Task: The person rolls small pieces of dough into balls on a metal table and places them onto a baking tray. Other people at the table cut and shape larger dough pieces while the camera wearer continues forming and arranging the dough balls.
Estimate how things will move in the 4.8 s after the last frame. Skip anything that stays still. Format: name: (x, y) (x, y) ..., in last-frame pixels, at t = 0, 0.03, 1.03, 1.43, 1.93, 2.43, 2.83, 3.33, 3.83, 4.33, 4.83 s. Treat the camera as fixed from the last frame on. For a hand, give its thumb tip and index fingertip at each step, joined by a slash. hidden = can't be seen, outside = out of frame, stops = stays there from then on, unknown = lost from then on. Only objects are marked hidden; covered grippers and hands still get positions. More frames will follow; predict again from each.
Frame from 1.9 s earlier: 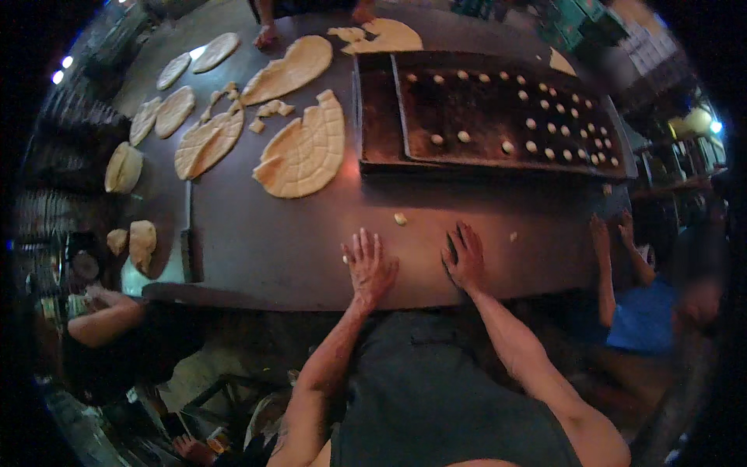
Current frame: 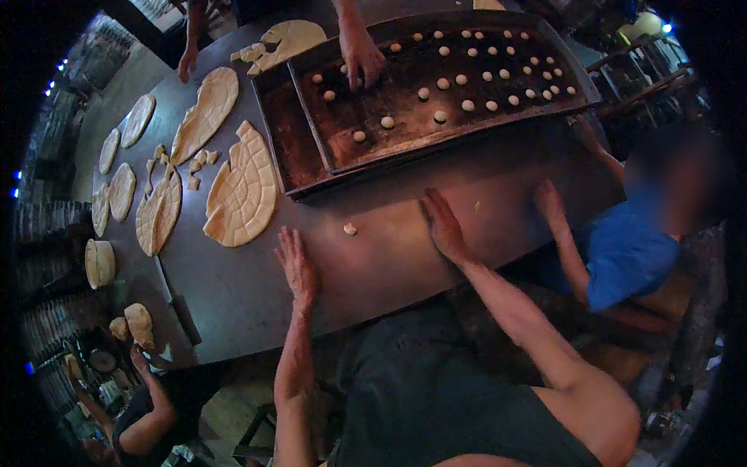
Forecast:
small dough ball: hidden hidden hidden hidden hidden hidden hidden (328, 243) (345, 117) stops
small dough ball: hidden hidden hidden hidden hidden hidden hidden (427, 228) (390, 114) (386, 125) (378, 101)
left hand: (314, 264)/(312, 241) (315, 263)/(314, 240) (322, 255)/(315, 232) (327, 254)/(325, 232) (317, 257)/(309, 235) (322, 257)/(312, 242) (316, 282)/(311, 274) (333, 243)/(325, 236) (346, 121)/(343, 113) (340, 130)/(333, 108) (213, 236)/(205, 238)
right hand: (424, 228)/(416, 211) (424, 228)/(415, 211) (434, 229)/(425, 206) (437, 216)/(427, 198) (431, 220)/(425, 202) (433, 229)/(429, 212) (455, 252)/(456, 239) (428, 231)/(429, 222) (392, 112)/(392, 107) (385, 132)/(380, 116) (439, 264)/(434, 254)

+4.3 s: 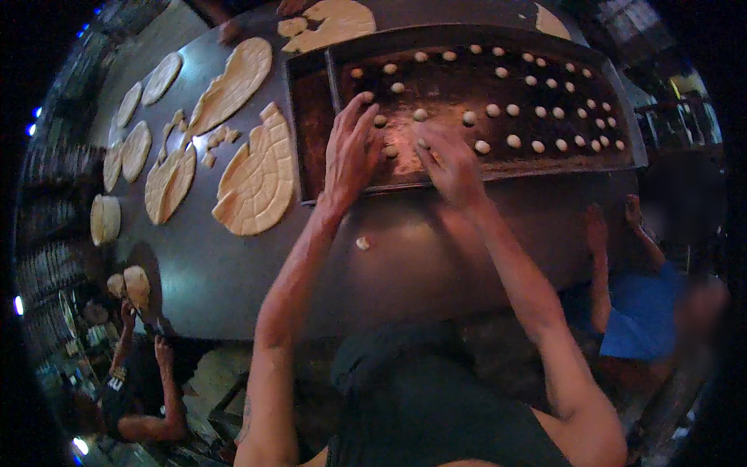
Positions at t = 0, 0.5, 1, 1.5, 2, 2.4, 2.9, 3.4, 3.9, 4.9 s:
small dough ball: (423, 142) (420, 113) stops
small dough ball: hidden hidden hidden (230, 202) (189, 209) (173, 241) (369, 293) (382, 305) (385, 304) hidden
left hand: (372, 139)/(369, 114) (222, 214)/(214, 214) (233, 198)/(229, 207) (226, 204)/(230, 206) (175, 210)/(180, 206) (170, 245)/(174, 237) (373, 294)/(371, 281) (384, 306)/(386, 301) (382, 304)/(381, 310) (334, 282)/(325, 259)
right hand: (421, 153)/(419, 134) (444, 292)/(442, 280) (430, 287)/(428, 276) (430, 274)/(426, 265) (428, 275)/(425, 264) (405, 276)/(402, 261) (373, 307)/(362, 293) (387, 314)/(378, 303) (386, 315)/(392, 307) (425, 277)/(430, 253)

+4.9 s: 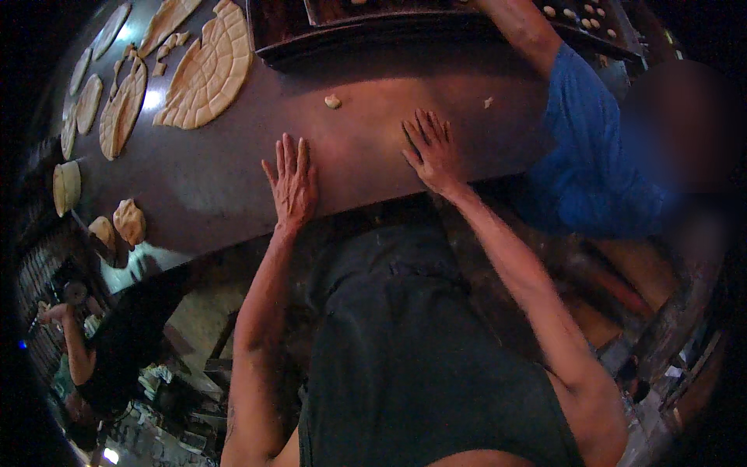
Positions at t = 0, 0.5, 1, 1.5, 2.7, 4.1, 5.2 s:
left hand: (304, 163)/(292, 138) (282, 155)/(267, 133) (297, 154)/(293, 124) (288, 150)/(281, 122) (306, 138)/(298, 111) (302, 26)/(294, 13) (185, 109)/(175, 104)
right hand: (409, 145)/(413, 116) (439, 129)/(435, 105) (436, 127)/(430, 108) (431, 129)/(425, 111) (439, 130)/(428, 110) (355, 12)/(352, 1) (374, 144)/(379, 121)

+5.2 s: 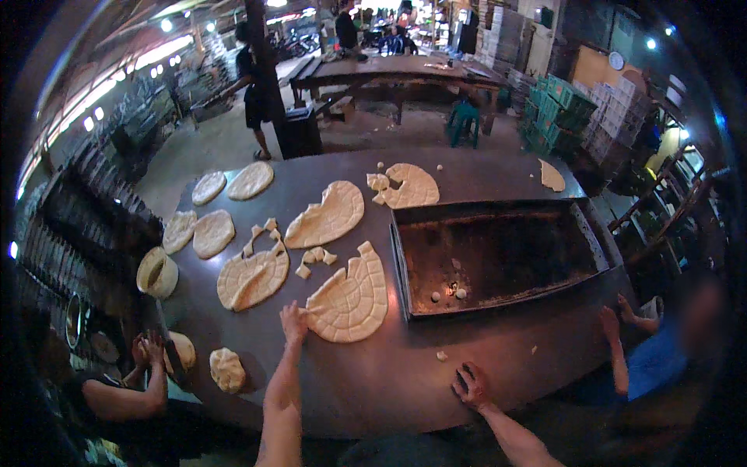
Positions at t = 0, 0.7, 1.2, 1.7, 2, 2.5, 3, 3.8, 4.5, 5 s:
small dough piece: (302, 313) (272, 312) (308, 364) (358, 382) (356, 384) (356, 384) (356, 384) (359, 384) (364, 388) (371, 400)
left hand: (304, 313)/(295, 303) (265, 305)/(262, 307) (303, 357)/(303, 358) (361, 379)/(352, 364) (366, 351)/(352, 325) (309, 254)/(260, 193) (341, 329)/(324, 291) (361, 390)/(358, 373) (367, 384)/(368, 379) (376, 400)/(378, 401)
right hand: (454, 385)/(460, 369) (457, 382)/(464, 367) (398, 378)/(404, 360) (380, 381)/(385, 358) (375, 358)/(378, 336) (512, 217)/(466, 202) unknown

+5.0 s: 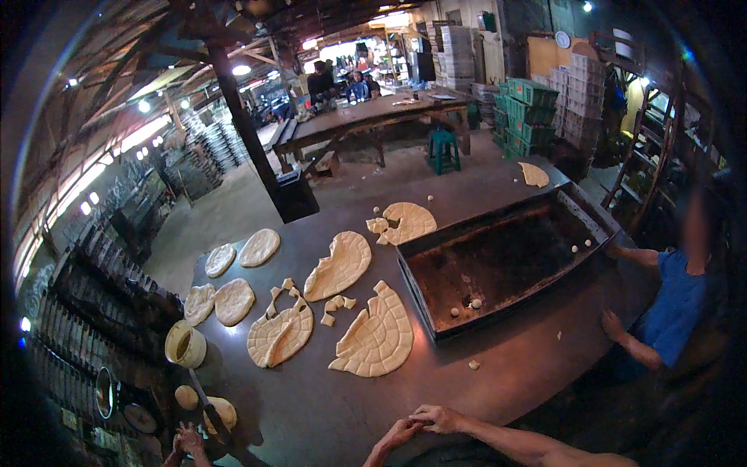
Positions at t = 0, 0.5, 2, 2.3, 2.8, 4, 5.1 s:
small dough piece: (417, 423) (421, 426) (424, 424) hidden hidden (381, 437) (381, 437)
left hand: (422, 423)/(424, 425) (422, 427)/(425, 428) (423, 425)/(426, 431) (420, 416)/(425, 424) (389, 430)/(378, 409) outside (400, 459)/(389, 451)
right hand: (420, 428)/(408, 418) (426, 431)/(416, 423) (425, 428)/(427, 424) (421, 418)/(425, 418) (457, 420)/(460, 396) (439, 425)/(424, 407) (472, 407)/(462, 396)

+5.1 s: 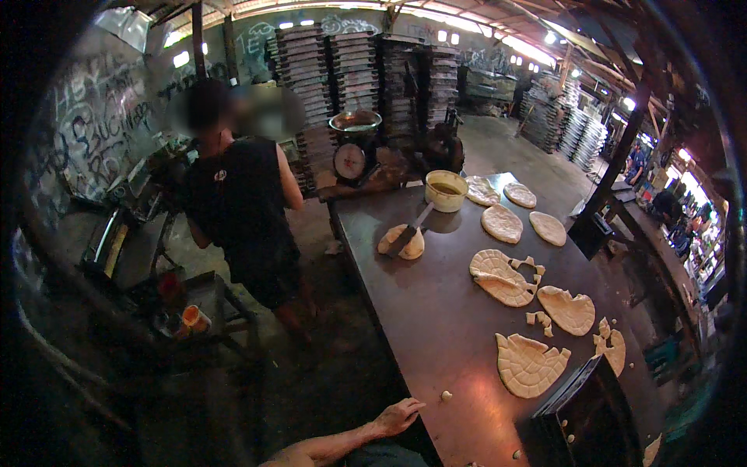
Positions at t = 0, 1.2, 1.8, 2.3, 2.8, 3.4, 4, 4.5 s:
left hand: (417, 415)/(425, 404) (453, 409)/(467, 398) (452, 404)/(469, 392) (445, 407)/(463, 404) (457, 404)/(480, 399) (464, 410)/(483, 404) (468, 410)/(489, 402) (472, 424)/(489, 421)
right hand: (465, 464)/(476, 453) outside (479, 461)/(500, 461) outside/(498, 461) outside outside outside outside

